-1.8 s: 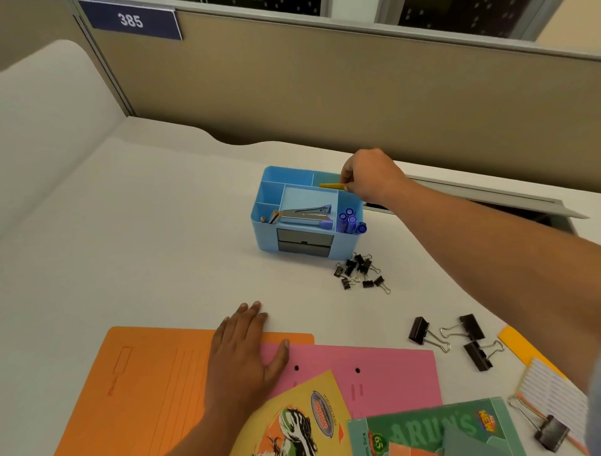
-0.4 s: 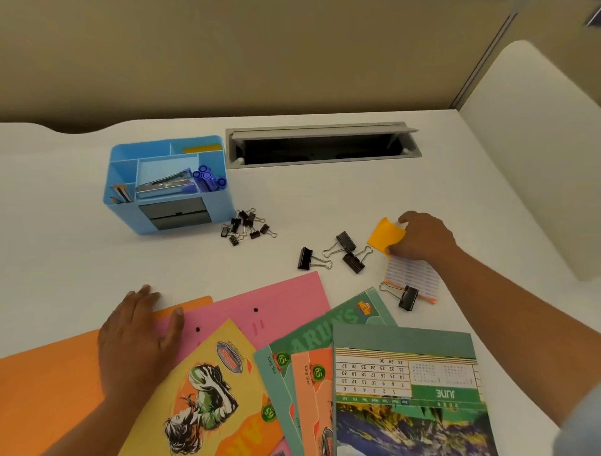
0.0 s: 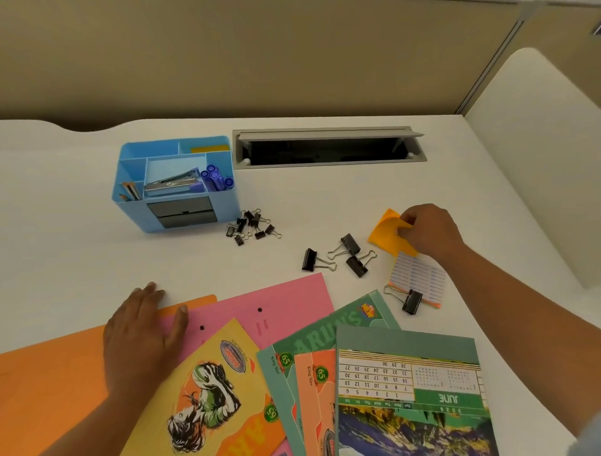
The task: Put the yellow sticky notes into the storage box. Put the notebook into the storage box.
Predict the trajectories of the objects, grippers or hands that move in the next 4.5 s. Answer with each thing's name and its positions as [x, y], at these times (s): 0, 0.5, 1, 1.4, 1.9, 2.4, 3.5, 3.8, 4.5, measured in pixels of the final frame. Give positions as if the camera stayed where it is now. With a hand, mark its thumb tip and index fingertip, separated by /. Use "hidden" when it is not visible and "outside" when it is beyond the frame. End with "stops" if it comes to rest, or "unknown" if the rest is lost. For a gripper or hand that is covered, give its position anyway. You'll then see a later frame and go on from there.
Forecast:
orange-yellow sticky note pad: [392, 233] [332, 172] [199, 108] [167, 105] [195, 132] [204, 145] stops
small white patterned notebook: [418, 278] [418, 278] [418, 278] [418, 278] [418, 278] [418, 278] [416, 277] [409, 275] [391, 246]
right hand: [397, 229]/[398, 225] [336, 162]/[342, 152] [205, 88]/[198, 79] [181, 101]/[174, 93] [211, 134]/[212, 125] [222, 139]/[223, 136] [426, 311]/[413, 268] [410, 307]/[416, 262] [385, 270]/[407, 246]

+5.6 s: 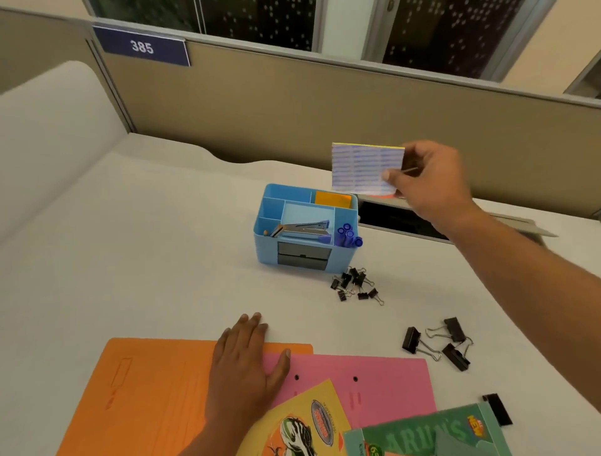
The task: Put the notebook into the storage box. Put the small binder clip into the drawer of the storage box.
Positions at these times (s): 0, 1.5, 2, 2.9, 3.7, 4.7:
small white patterned notebook: [366, 170] [289, 193] stops
translucent gray drawer: [302, 261] [302, 261] [302, 261] [304, 263] [304, 269] [303, 283]
left hand: [285, 353]/[266, 335] [286, 348]/[267, 332] [285, 350]/[265, 329] [321, 305]/[312, 272] [319, 310]/[309, 293] [298, 330]/[286, 312]
right hand: [384, 175]/[386, 162] [340, 216]/[340, 204] [391, 395]/[396, 354] [379, 408]/[381, 365] stops

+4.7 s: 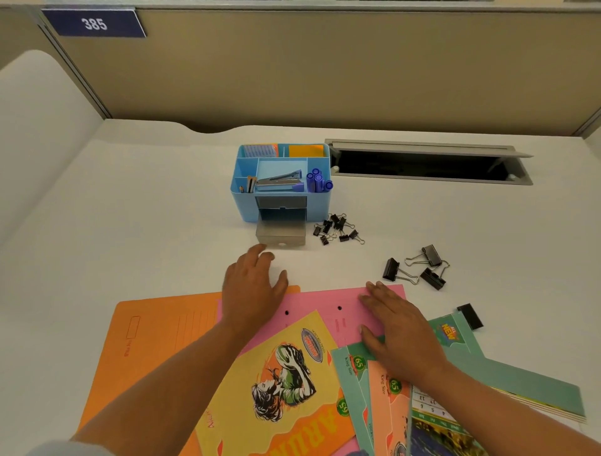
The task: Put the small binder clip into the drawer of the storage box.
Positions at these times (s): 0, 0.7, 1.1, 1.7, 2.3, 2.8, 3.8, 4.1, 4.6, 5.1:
small black binder clip: [354, 234] [353, 234] [334, 238] [301, 246] hidden hidden [271, 235] stops
small black binder clip: [344, 238] [344, 238] [344, 238] [344, 238] [344, 238] [342, 239] [310, 235] [300, 234] stops
small black binder clip: [324, 240] [324, 240] [324, 240] [324, 240] [324, 240] [324, 240] [324, 240] [324, 240] [321, 241] [297, 223]
left hand: [283, 273]/[271, 260] [266, 279]/[248, 261] [265, 279]/[248, 260] [295, 242]/[298, 235] [272, 221]/[267, 216] [283, 232]/[279, 223] [304, 279]/[294, 270] stops
right hand: [360, 326]/[360, 292] [353, 236]/[350, 222] [355, 241]/[354, 238] [300, 241]/[298, 244] [351, 238]/[344, 231] [336, 240]/[341, 234] [296, 228]/[294, 222] [337, 226]/[329, 219] [328, 239]/[322, 233] [303, 221]/[301, 218]

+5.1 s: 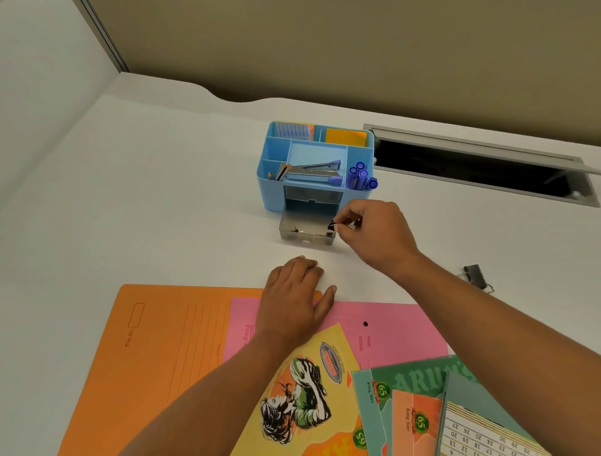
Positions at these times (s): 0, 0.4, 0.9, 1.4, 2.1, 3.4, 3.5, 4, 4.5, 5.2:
small black binder clip: [332, 225] [306, 223] stops
small black binder clip: [347, 231] [347, 231] [347, 231] [347, 244] hidden [290, 230] stops
right hand: [337, 222]/[335, 217] [322, 224]/[319, 217] [368, 237]/[358, 225] [343, 247]/[346, 233] [339, 234]/[338, 228] [343, 211]/[338, 204] [364, 214]/[359, 206] [364, 236]/[363, 220] [355, 236]/[356, 227] [343, 234]/[347, 229]

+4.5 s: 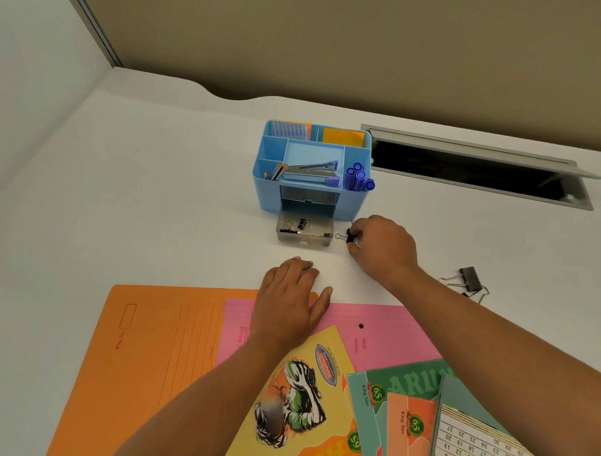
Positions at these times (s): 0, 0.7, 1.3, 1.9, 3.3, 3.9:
small black binder clip: [350, 237] [343, 234] [319, 226] stops
small black binder clip: hidden hidden [345, 236] [345, 241] [296, 218] [293, 213]
left hand: [325, 287]/[312, 274] [325, 287]/[312, 274] [325, 287]/[312, 274] [326, 288]/[314, 275] [292, 216]/[289, 206] [319, 245]/[313, 236]
right hand: [352, 238]/[352, 228] [339, 235]/[343, 230] [347, 216]/[346, 209] [340, 239]/[342, 235] [352, 241]/[355, 229] [356, 231]/[365, 226]

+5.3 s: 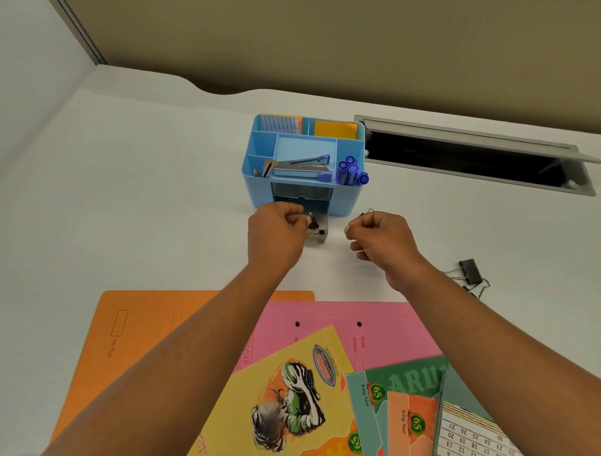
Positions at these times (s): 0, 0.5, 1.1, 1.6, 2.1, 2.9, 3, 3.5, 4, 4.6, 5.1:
translucent gray drawer: [310, 227] [310, 227] [310, 227] [310, 227] [310, 227] [310, 227] [310, 227] [310, 227] [310, 227] [297, 224] [300, 204]
small black binder clip: hidden [373, 222] [358, 226] [315, 225] hidden hidden hidden hidden [288, 226] [288, 226] hidden
small black binder clip: hidden [364, 216] [364, 216] [364, 216] [363, 218] [358, 225] [343, 231] [309, 219] [299, 204] [299, 204] hidden
left hand: [303, 213]/[300, 204] [300, 240]/[296, 231] [315, 242]/[313, 238] [312, 230]/[312, 227] [283, 220]/[277, 209] [307, 234]/[304, 225] [314, 233]/[310, 225] [299, 212]/[301, 208] [286, 231]/[281, 228] [300, 241]/[292, 231] [310, 226]/[290, 203]
right hand: [349, 229]/[347, 228] [384, 233]/[386, 218] [352, 232]/[356, 221] [315, 250]/[316, 225] [368, 226]/[366, 211] [350, 230]/[352, 219] [335, 238]/[337, 223] [327, 242]/[328, 223] [335, 242]/[336, 237] [315, 250]/[313, 235] [311, 236]/[313, 208]

